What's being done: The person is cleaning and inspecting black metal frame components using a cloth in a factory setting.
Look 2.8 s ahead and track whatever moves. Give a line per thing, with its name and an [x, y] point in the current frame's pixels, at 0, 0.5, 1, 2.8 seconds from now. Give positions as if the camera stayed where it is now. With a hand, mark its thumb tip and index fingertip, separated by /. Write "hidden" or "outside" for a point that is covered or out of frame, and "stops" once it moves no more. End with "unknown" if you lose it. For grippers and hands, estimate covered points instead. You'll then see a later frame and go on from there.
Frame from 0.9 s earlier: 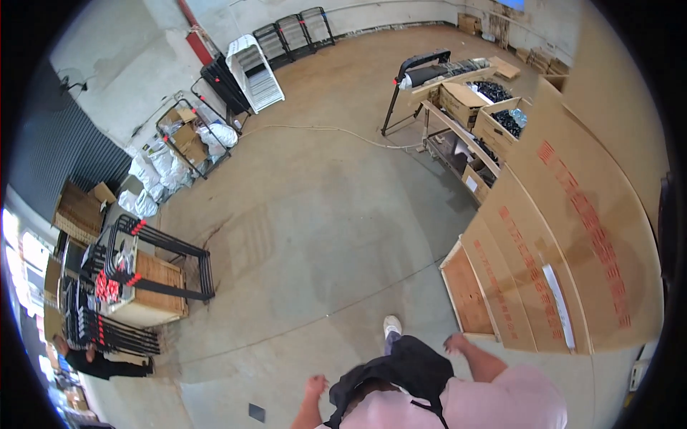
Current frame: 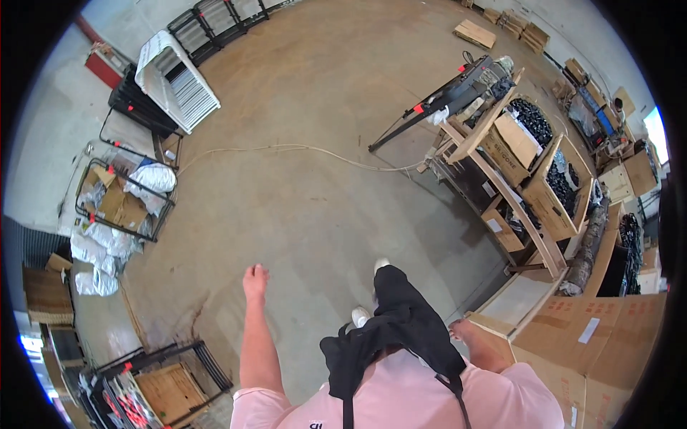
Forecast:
black treadmill handle frame with console: [440, 99] [440, 99] [440, 99] [500, 13]
left hand: [259, 267]/[264, 271] [277, 253]/[276, 252] [261, 128]/[260, 133] [453, 55]/[452, 61]
right hand: [448, 326]/[446, 329] [415, 172]/[425, 170] [419, 141]/[428, 154] [491, 11]/[497, 12]

